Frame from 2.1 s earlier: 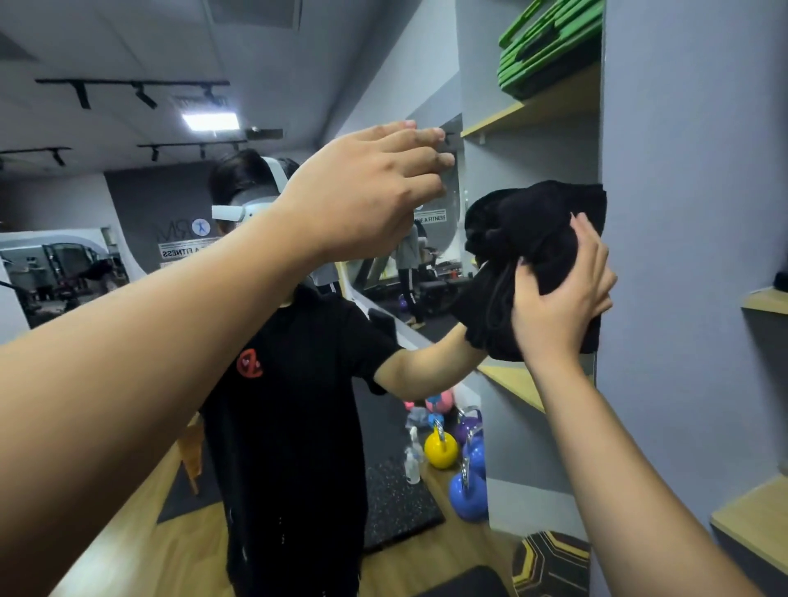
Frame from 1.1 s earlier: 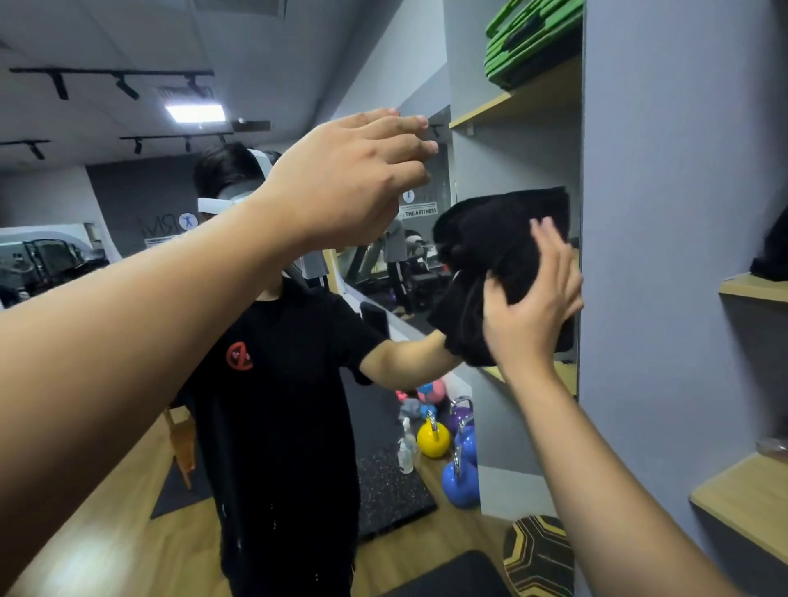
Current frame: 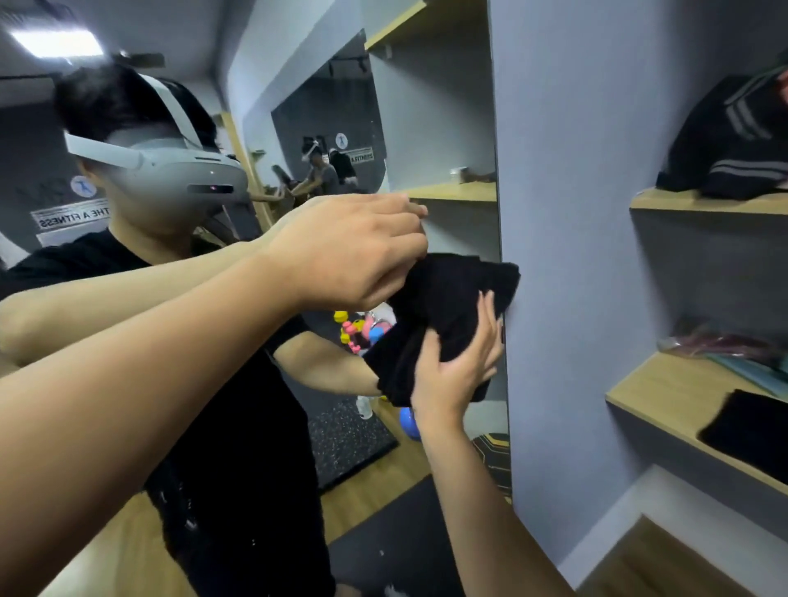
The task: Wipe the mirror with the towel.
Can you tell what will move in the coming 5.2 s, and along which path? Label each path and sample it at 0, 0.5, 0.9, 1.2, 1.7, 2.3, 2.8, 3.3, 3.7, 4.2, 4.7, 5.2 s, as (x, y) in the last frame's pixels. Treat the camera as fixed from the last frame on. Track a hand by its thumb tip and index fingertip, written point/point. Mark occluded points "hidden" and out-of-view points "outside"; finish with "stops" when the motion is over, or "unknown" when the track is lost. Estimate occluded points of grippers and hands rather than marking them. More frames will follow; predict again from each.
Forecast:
black towel: (449, 326) (439, 376) (302, 489) (453, 380) outside (317, 382) outside (236, 420) outside (43, 471) outside outside
left hand: (407, 246)/(401, 245) (405, 249)/(387, 252) (385, 292)/(374, 287) (234, 337)/(241, 322) (177, 342)/(194, 330) outside/(48, 307) (7, 321)/(45, 314) outside/(22, 328) outside outside outside outside
right hand: (429, 331)/(473, 294) (418, 372)/(462, 345) (290, 530)/(243, 495) (436, 392)/(477, 349) outside (278, 392)/(342, 346) outside (170, 457)/(245, 371) outside (17, 517)/(71, 423) outside outside

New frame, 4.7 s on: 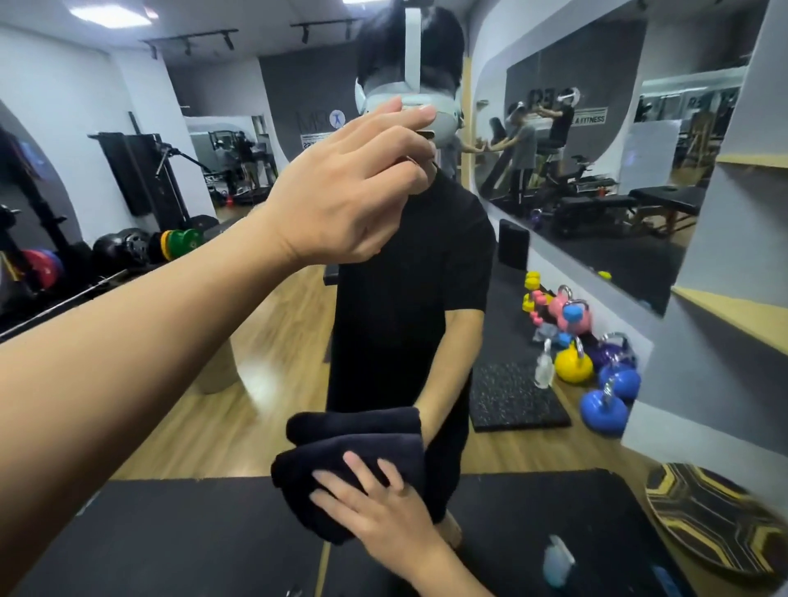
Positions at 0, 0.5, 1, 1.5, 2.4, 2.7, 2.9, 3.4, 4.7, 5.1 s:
black towel: (348, 478) (526, 329) (238, 468) (405, 309) (251, 295) (94, 412) (80, 437) (135, 301) (53, 437) (16, 340)
left hand: (390, 176)/(405, 174) (384, 190)/(401, 188) (213, 244)/(237, 238) (211, 247)/(239, 237) (53, 229)/(74, 202) (39, 229)/(72, 200) (43, 237)/(79, 205) outside outside outside
right hand: (352, 491)/(325, 478) (499, 361)/(549, 298) (235, 487)/(203, 468) (382, 340)/(437, 297) (228, 339)/(256, 291) (88, 440)/(58, 413) (79, 448)/(66, 432) (129, 343)/(115, 297) (62, 445)/(19, 431) (21, 395)/outside

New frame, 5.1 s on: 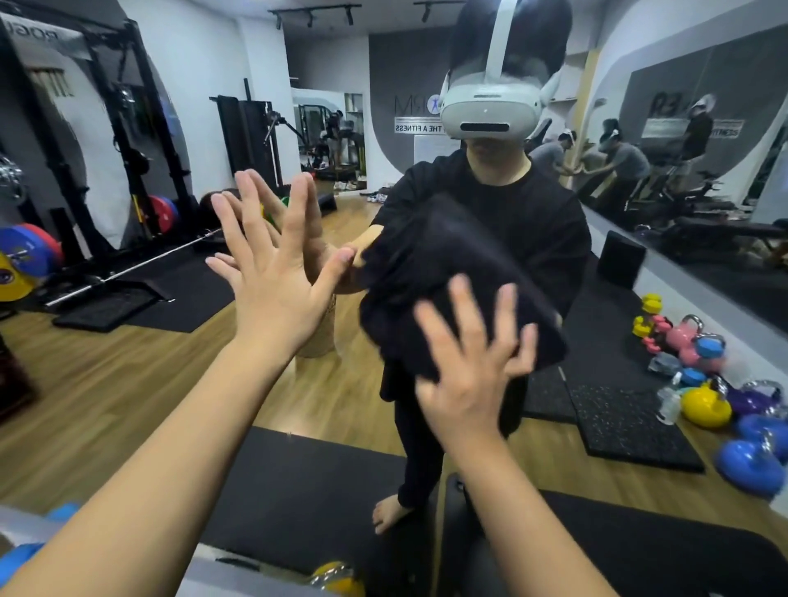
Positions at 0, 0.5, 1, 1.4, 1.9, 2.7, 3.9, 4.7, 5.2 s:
black towel: (458, 295) (377, 365) (380, 335) (387, 316) (308, 407) (242, 394) (227, 221) (138, 267) (105, 393)
left hand: (347, 246)/(298, 178) (301, 249)/(285, 188) (288, 257)/(278, 201) (284, 261)/(278, 207) (245, 254)/(262, 212) (165, 241)/(136, 185) (133, 239)/(114, 188) (48, 261)/(46, 219) (3, 266)/(16, 231)
right hand: (431, 352)/(427, 292) (396, 377)/(369, 345) (344, 365)/(342, 327) (362, 342)/(361, 290) (296, 410)/(274, 388) (224, 398)/(208, 384) (224, 245)/(226, 205) (154, 291)/(127, 250) (90, 404)/(67, 383)

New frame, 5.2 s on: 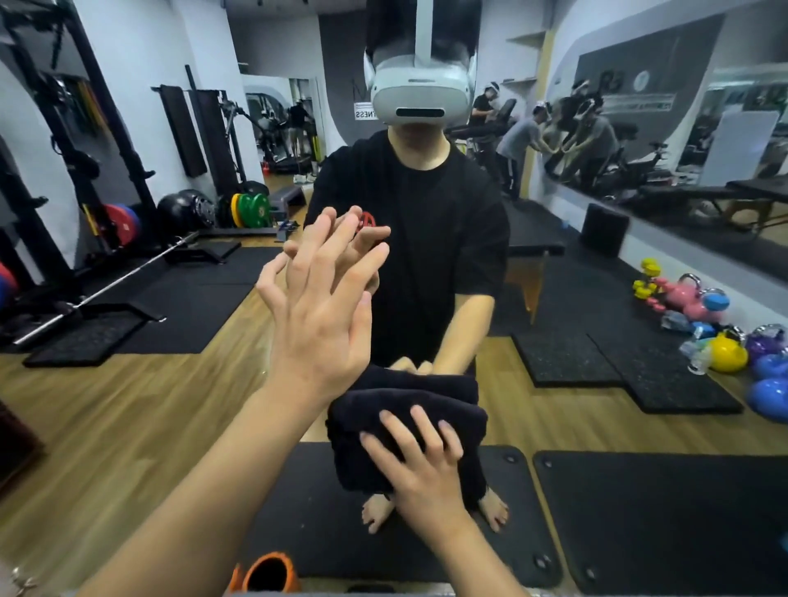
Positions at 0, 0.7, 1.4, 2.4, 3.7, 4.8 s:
black towel: (406, 433) (430, 302) (419, 205) (263, 182) (136, 446) outside
left hand: (354, 293)/(375, 245) (311, 300)/(316, 245) (193, 272)/(190, 206) (96, 250)/(75, 191) outside outside
right hand: (382, 450)/(366, 429) (396, 344)/(385, 299) (395, 226)/(419, 184) (255, 199)/(257, 157) (110, 457)/(105, 450) outside

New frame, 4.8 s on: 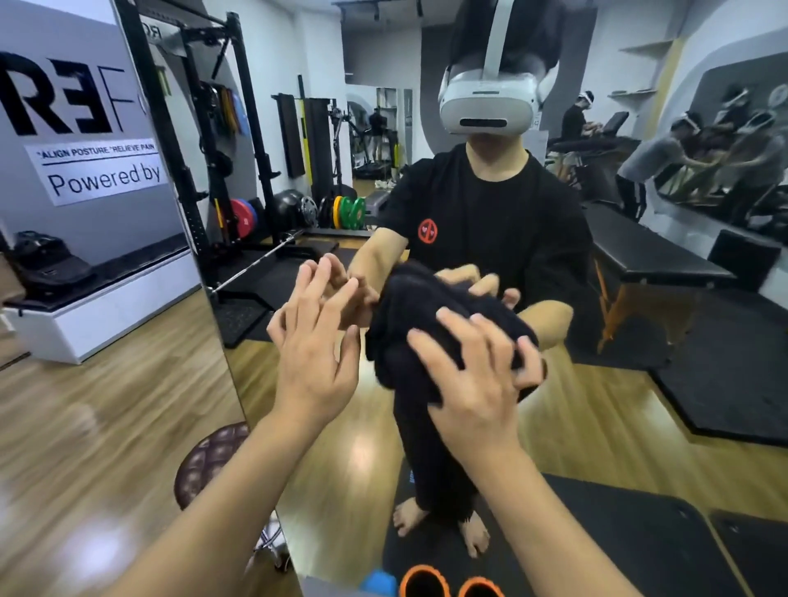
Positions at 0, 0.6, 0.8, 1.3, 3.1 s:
black towel: (449, 338) (365, 395) (358, 373) (302, 297) hidden
left hand: (349, 330)/(351, 282) (293, 307)/(310, 288) (242, 291)/(221, 243) (201, 277)/(205, 236) unknown
right hand: (431, 345)/(423, 322) (331, 406)/(320, 385) (328, 370)/(323, 353) (265, 322)/(249, 282) unknown

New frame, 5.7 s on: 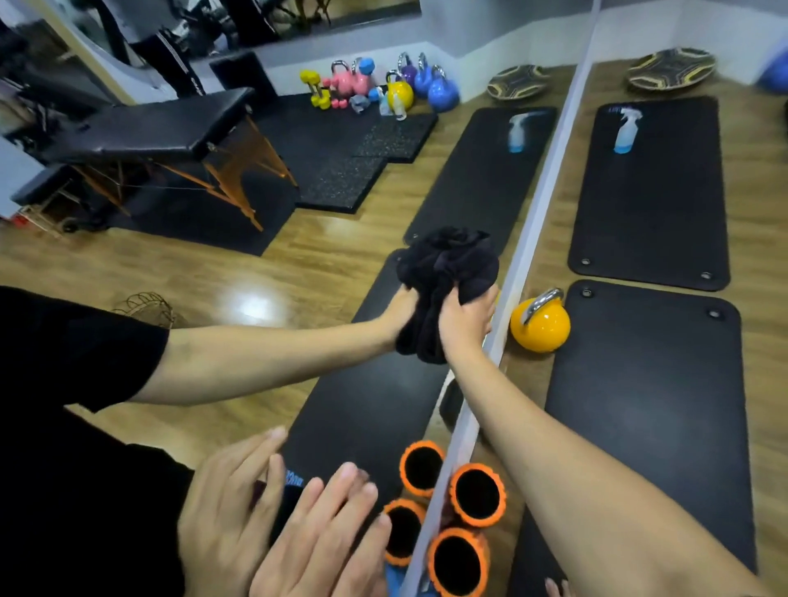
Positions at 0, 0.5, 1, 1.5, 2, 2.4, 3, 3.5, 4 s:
black towel: (456, 289) hidden hidden hidden hidden (454, 327) (423, 467) hidden hidden

